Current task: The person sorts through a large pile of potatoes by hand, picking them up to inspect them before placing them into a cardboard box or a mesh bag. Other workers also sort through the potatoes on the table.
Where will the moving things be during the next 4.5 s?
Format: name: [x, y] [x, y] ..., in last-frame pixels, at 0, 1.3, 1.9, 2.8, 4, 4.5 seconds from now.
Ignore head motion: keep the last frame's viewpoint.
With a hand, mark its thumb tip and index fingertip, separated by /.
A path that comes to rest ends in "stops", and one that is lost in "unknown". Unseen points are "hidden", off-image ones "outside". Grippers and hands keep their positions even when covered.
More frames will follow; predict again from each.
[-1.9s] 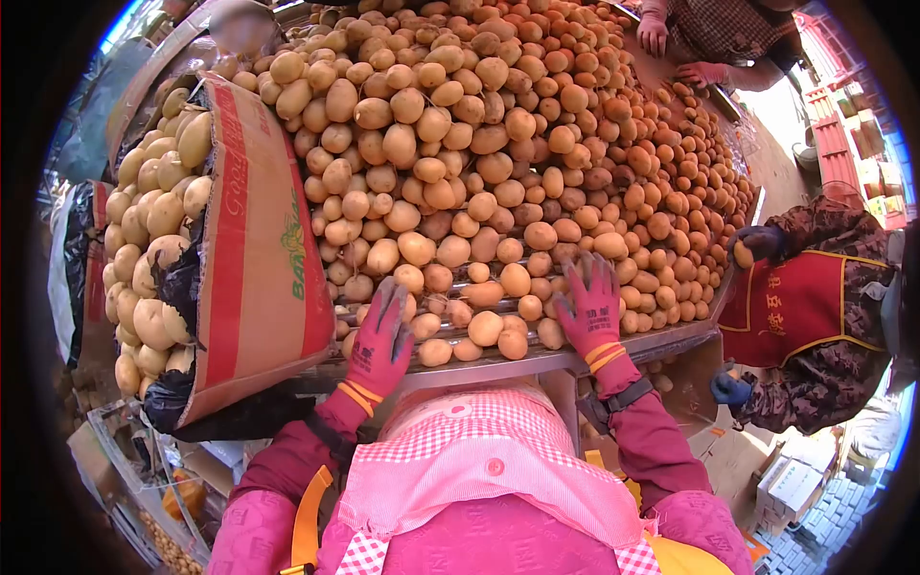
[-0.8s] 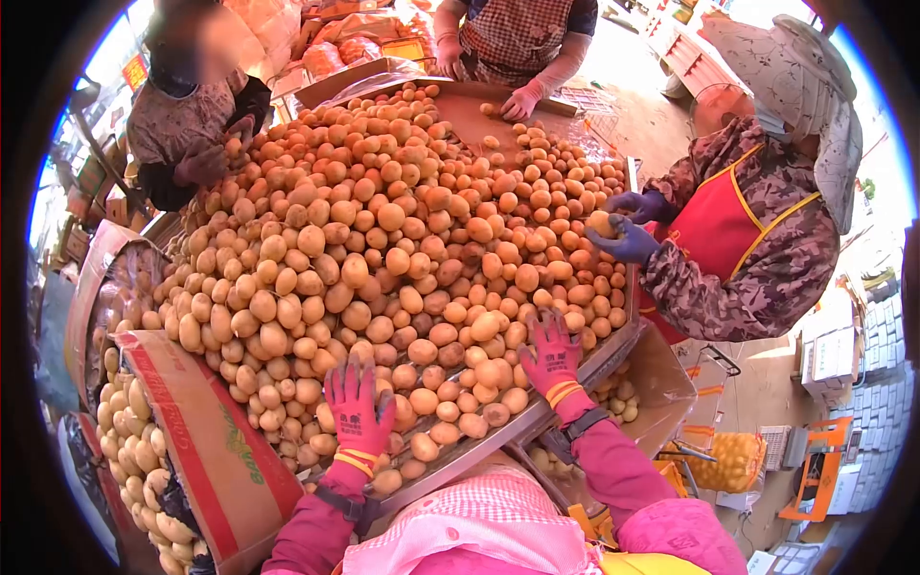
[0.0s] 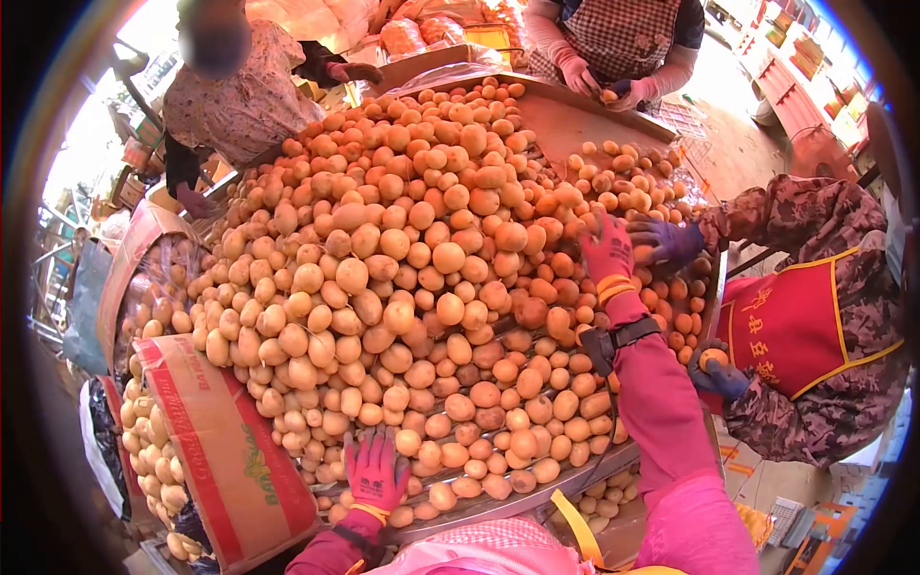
pale yellow oval potato: hidden [483, 427] [533, 466] hidden hidden hidden
left hand: [407, 459]/[391, 427] [405, 474]/[391, 446] [405, 468]/[391, 441] [408, 465]/[393, 438] [352, 472]/[331, 451] [356, 467]/[336, 440]
right hand: [572, 232]/[594, 208] [484, 430]/[472, 401] [545, 465]/[526, 440] [508, 403]/[520, 362] [294, 259]/[295, 219] [309, 287]/[300, 265]

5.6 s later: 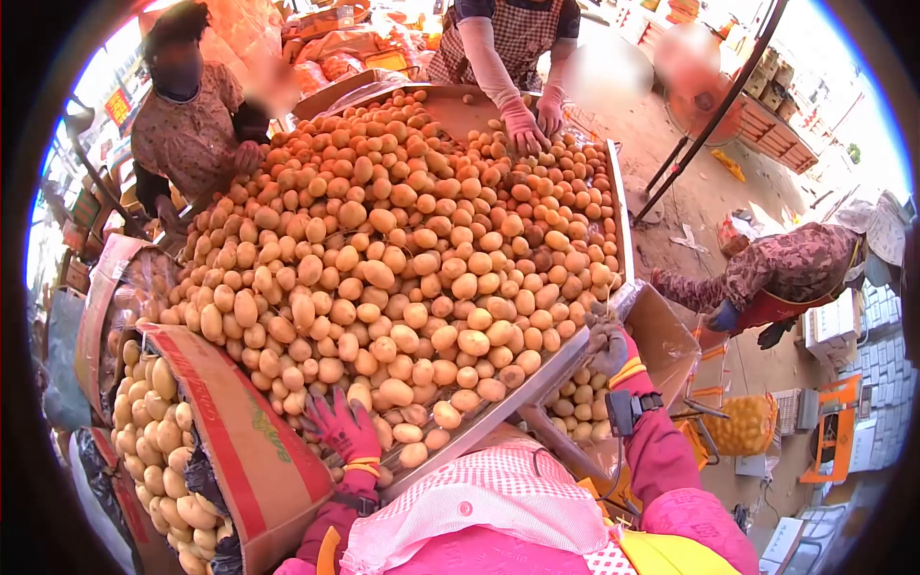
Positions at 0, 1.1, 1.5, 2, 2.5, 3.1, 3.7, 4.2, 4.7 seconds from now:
left hand: [356, 401]/[338, 388] [400, 463]/[371, 439] [406, 459]/[381, 435] [391, 473]/[371, 453] [423, 368]/[401, 341] [547, 354]/[544, 317] [575, 348]/[576, 307] [531, 302]/[520, 259] [424, 348]/[391, 317]
right hand: [598, 330]/[591, 311] [427, 373]/[408, 353] [420, 396]/[406, 369] [419, 388]/[410, 349] [540, 405]/[543, 371] [593, 492]/[610, 475] [599, 466]/[620, 443] [603, 464]/[625, 445] [618, 453]/[632, 428]

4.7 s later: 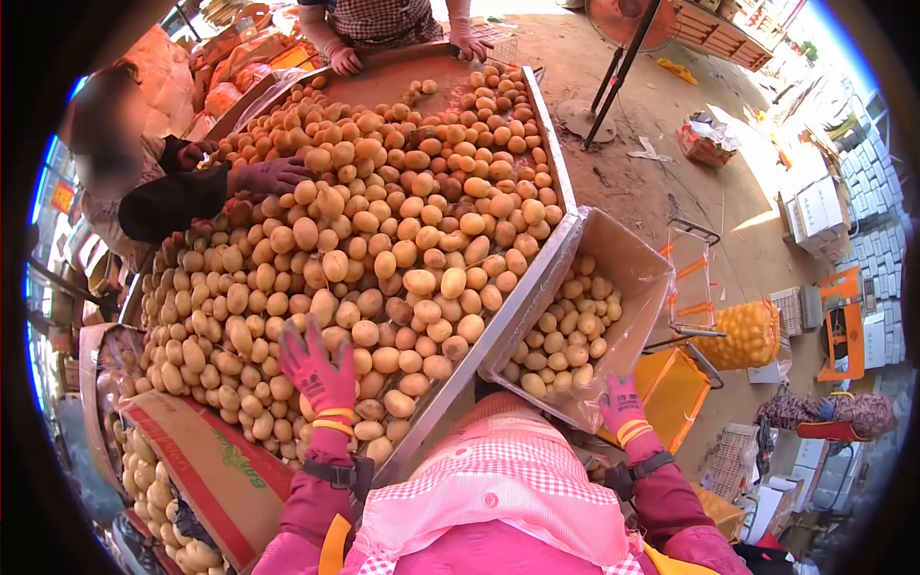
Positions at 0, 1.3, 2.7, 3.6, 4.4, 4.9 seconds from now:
dark brown blemished potato: hidden hidden [336, 331] [379, 353] hidden hidden
left hand: [350, 345]/[308, 324] [311, 375]/[283, 360] [329, 342]/[346, 329] [390, 370]/[360, 322] [321, 336]/[307, 319] [294, 360]/[281, 352]
right hand: [599, 405]/[609, 374] [455, 227]/[457, 201] [326, 361]/[323, 308] [374, 325]/[371, 327] [568, 189]/[531, 207] [632, 167]/[622, 172]

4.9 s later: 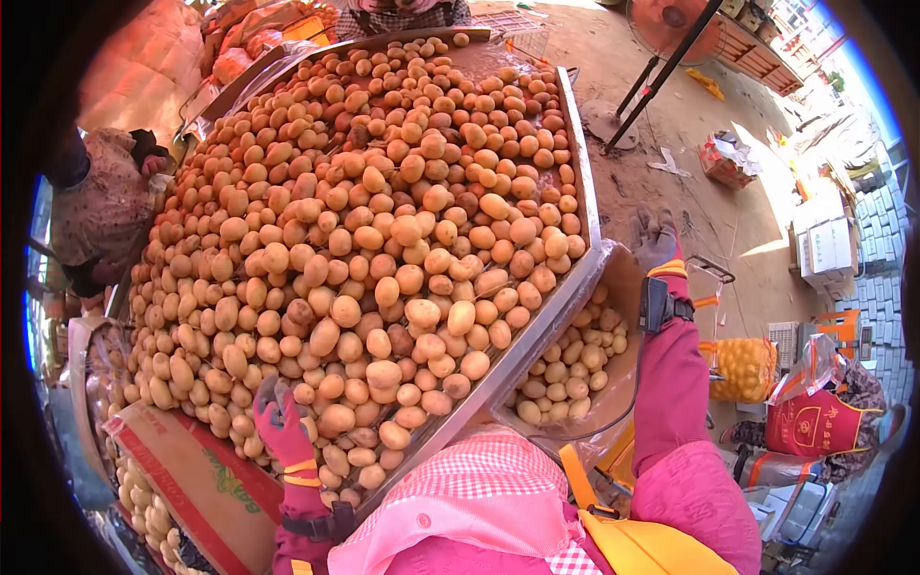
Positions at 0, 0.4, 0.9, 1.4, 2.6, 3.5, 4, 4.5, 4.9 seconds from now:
round tan potato: hidden hidden [547, 204] [732, 359] hidden hidden hidden hidden hidden
left hand: [287, 391]/[273, 381] [300, 404]/[282, 391] [305, 402]/[285, 387] [309, 412]/[287, 392] unknown
right hand: [668, 208]/[654, 207] [537, 189]/[540, 172] [569, 202]/[542, 197] [731, 362]/[740, 344] [525, 208]/[528, 186] [609, 500]/[602, 497] [584, 357]/[583, 358] [678, 323]/[664, 316] [676, 336]/[663, 328]

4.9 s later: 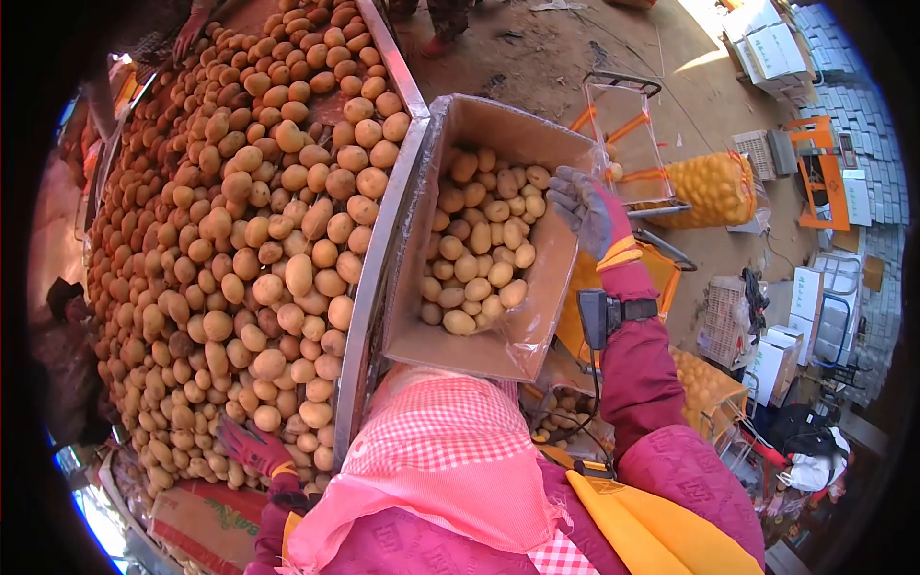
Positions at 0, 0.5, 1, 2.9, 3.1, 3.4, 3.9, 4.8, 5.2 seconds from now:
round pale yellow potato: hidden hidden hidden hidden [470, 175] [356, 240] [240, 392] [269, 436] [295, 417]
right hand: [581, 177]/[562, 171] [478, 224]/[494, 221] [441, 230]/[461, 212] [460, 180]/[460, 159] [468, 186]/[479, 155] [358, 270]/[365, 206] [232, 426]/[219, 375] [276, 431]/[261, 410] [313, 440]/[296, 399]

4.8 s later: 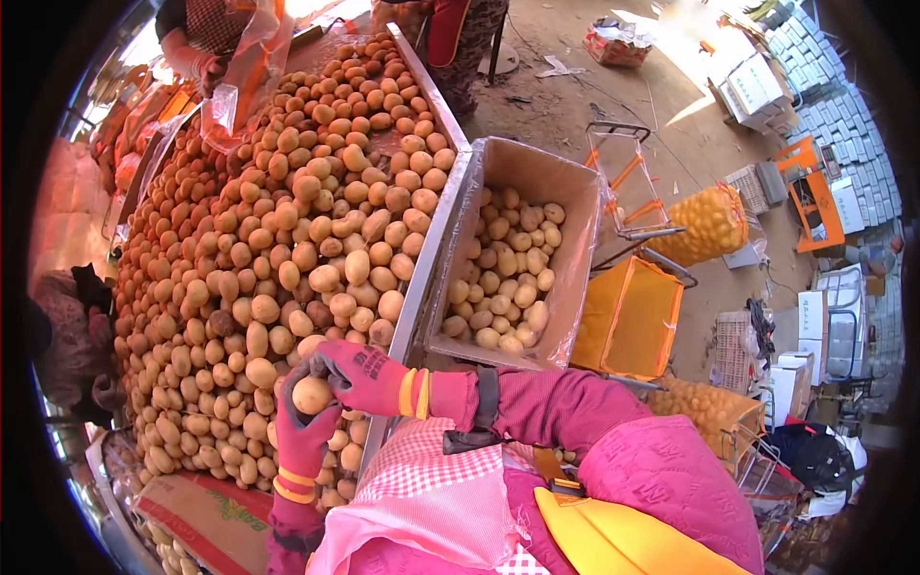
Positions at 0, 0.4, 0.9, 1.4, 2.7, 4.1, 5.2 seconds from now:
round pale yellow potato: [312, 394] [340, 385] [437, 302] hidden hidden hidden hidden
left hand: [324, 405]/[314, 373] [314, 375]/[322, 365] [335, 320]/[336, 305] [328, 341]/[302, 317] [356, 386]/[314, 330] [283, 479]/[254, 468] [333, 484]/[304, 465]
right hand: [324, 384]/[312, 363] [357, 404]/[347, 361] [440, 333]/[436, 282] [520, 225]/[523, 206] [347, 380]/[326, 341] [494, 237]/[495, 218] [270, 330]/[254, 322]

